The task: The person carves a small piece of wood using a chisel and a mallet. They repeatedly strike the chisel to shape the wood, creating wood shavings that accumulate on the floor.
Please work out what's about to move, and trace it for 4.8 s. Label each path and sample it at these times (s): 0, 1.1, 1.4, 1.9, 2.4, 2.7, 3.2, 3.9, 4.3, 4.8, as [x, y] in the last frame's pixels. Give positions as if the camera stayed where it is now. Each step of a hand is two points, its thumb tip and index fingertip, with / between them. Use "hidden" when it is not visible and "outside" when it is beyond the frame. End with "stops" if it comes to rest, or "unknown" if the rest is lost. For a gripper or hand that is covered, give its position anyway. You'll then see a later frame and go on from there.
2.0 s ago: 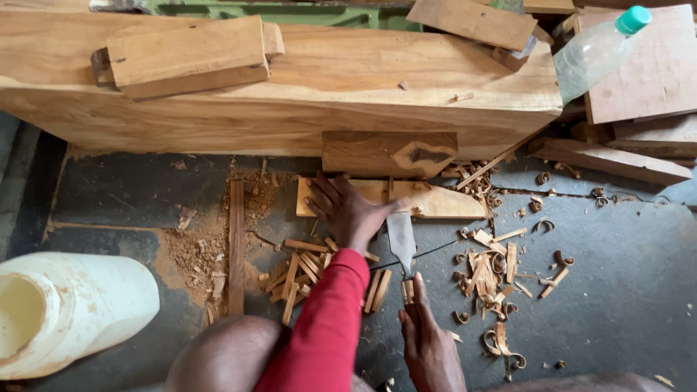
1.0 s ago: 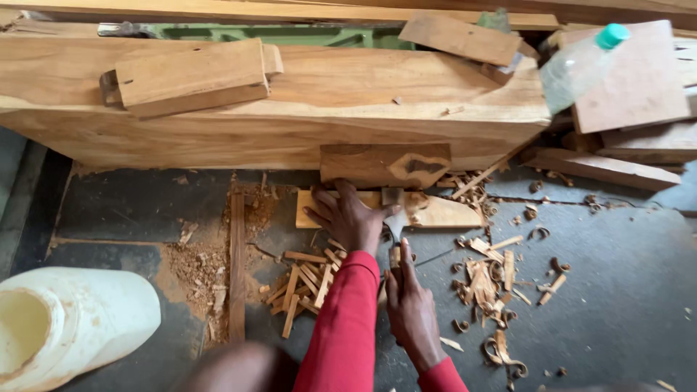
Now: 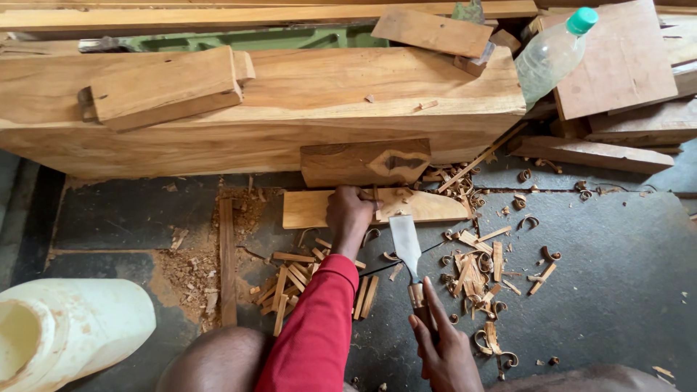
wide chisel with wooden handle: [416, 289] [401, 286] [398, 269] [385, 249] [429, 288] [425, 283] [409, 286] stops
left hand: [381, 202]/[369, 205] [393, 243]/[331, 200] [393, 226]/[339, 197] [383, 202]/[348, 198] [384, 201]/[363, 193] [378, 204]/[371, 201] [370, 199]/[365, 205] [380, 206]/[373, 202] [380, 204]/[375, 195] [382, 204]/[377, 194]
right hand: [410, 318]/[429, 278] [399, 316]/[417, 270] [393, 296]/[413, 253] [377, 270]/[400, 233] [420, 310]/[446, 280] [418, 311]/[443, 277] [404, 315]/[423, 275] stops

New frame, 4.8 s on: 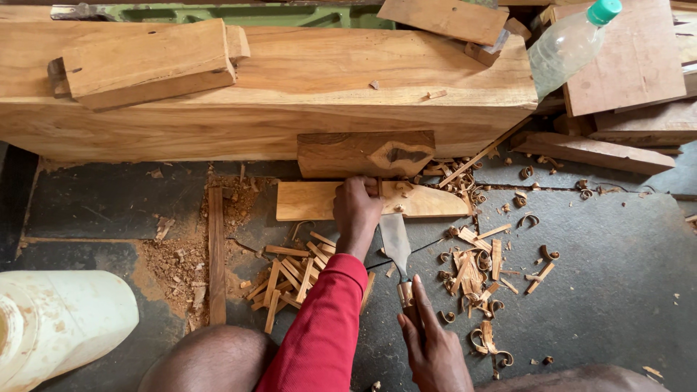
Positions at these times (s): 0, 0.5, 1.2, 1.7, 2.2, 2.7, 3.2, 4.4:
wide chisel with wooden handle: [405, 286] [412, 288] [408, 282] [401, 256] [434, 247] [453, 279] [407, 281] [377, 241]
left hand: [381, 197]/[375, 187] [386, 200]/[372, 186] [400, 232]/[328, 187] [396, 204]/[321, 183] [351, 203]/[336, 182] [358, 198]/[393, 185] [374, 191]/[363, 192] [378, 195]/[312, 169]
right hand: [403, 317]/[421, 272] [406, 316]/[428, 279] [404, 307]/[423, 265] [395, 282]/[417, 246] [419, 277]/[445, 242] [445, 304]/[468, 274] [405, 312]/[420, 272] [371, 261]/[389, 224]

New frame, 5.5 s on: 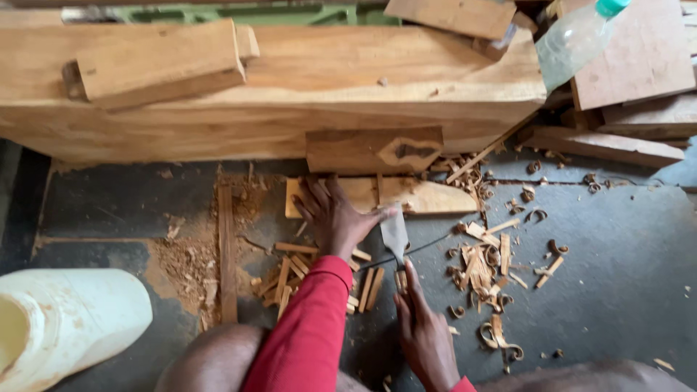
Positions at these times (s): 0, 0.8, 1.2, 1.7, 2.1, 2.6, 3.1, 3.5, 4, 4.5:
wide chisel with wooden handle: [402, 275] [385, 239] [431, 271] [406, 275] [402, 280] [400, 276] [395, 247] [416, 246] [424, 272] [408, 277]
left hand: [392, 212]/[325, 174] [382, 190]/[317, 166] [371, 184]/[350, 179] [369, 187]/[369, 188] [373, 187]/[361, 191] [391, 237]/[334, 174] [391, 207]/[327, 172] [376, 185]/[336, 170] [378, 194]/[370, 189] [374, 193]/[371, 193]
right hand: [399, 304]/[414, 264] [380, 260]/[399, 227] [427, 291]/[445, 258] [399, 299]/[416, 260] [396, 303]/[411, 260] [393, 301]/[411, 258] [391, 269]/[409, 231] [407, 262]/[427, 230] [416, 291]/[438, 256] [400, 300]/[418, 261]

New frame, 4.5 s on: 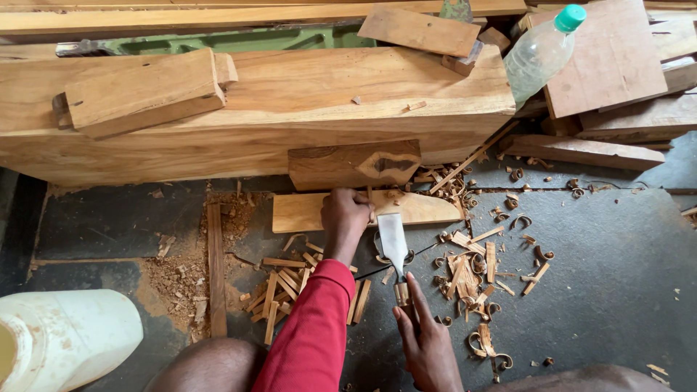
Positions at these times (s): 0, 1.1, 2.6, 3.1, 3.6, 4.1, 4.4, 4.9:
wide chisel with wooden handle: [402, 287] [388, 262] [433, 279] [408, 285] [400, 284] [391, 258] [381, 250] [426, 287]
left hand: [368, 204]/[366, 204] [386, 209]/[319, 181] [365, 209]/[357, 209] [385, 204]/[362, 200] [392, 233]/[346, 184] [386, 210]/[316, 181] [371, 196]/[325, 188] [374, 195]/[363, 191]
right hand: [394, 311]/[412, 271] [384, 284]/[402, 246] [426, 302]/[446, 265] [405, 311]/[420, 265] [396, 310]/[415, 266] [387, 281]/[403, 245] [378, 266]/[396, 233] [420, 310]/[440, 278]

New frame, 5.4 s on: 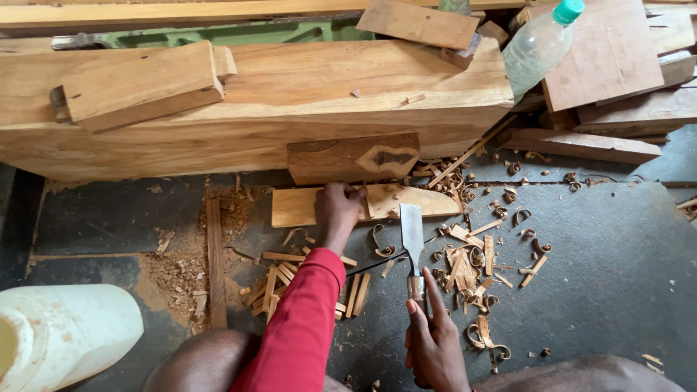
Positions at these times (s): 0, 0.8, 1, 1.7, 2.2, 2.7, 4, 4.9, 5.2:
wide chisel with wooden handle: [416, 282] [413, 280] [410, 280] [395, 286] [390, 281] [386, 264] [423, 261] [416, 259] [416, 259]
small thin wooden stick: [366, 200] [367, 207] [368, 208] [366, 192] [369, 197] [369, 197] [371, 212] [441, 233] [441, 233]
left hand: [356, 189]/[354, 187] [358, 200]/[359, 197] [361, 196]/[359, 193] [371, 190]/[364, 189] [382, 226]/[326, 175] [386, 202]/[317, 177] [376, 202]/[375, 203] [346, 268]/[358, 251] [362, 281]/[364, 267]
right hand: [408, 300]/[430, 268] [406, 298]/[427, 267] [400, 301]/[421, 265] [391, 309]/[406, 268] [386, 307]/[405, 266] [383, 283]/[400, 248] [415, 289]/[439, 270] [428, 307]/[430, 287] [425, 316]/[425, 305]

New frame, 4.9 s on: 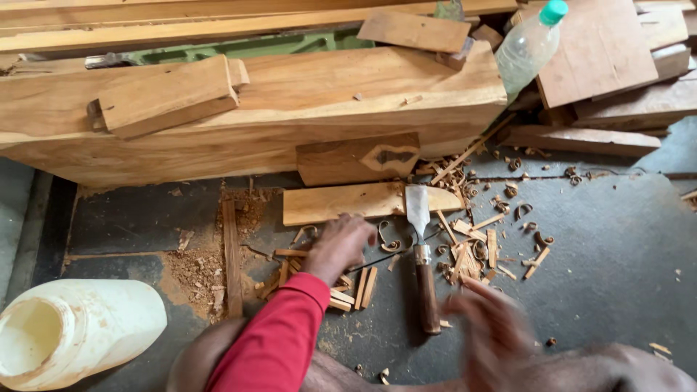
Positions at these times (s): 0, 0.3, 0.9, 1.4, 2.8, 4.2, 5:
wide chisel with wooden handle: [423, 252] [423, 252] [423, 252] [423, 252] [451, 260] [400, 277] [392, 269]
small thin wooden stick: [369, 287] [369, 287] [366, 286] [406, 247] [374, 193] stops
left hand: [358, 260]/[368, 245] [373, 273]/[375, 261] [361, 261]/[365, 261] [394, 246]/[400, 232] [376, 199]/[368, 198] [383, 198]/[364, 199] [391, 231]/[336, 185]
right hand: [435, 295]/[437, 277] [434, 306]/[434, 295] [443, 303]/[442, 301] [474, 300]/[469, 306] [441, 298]/[461, 277] [401, 317]/[414, 271] [388, 301]/[409, 271]

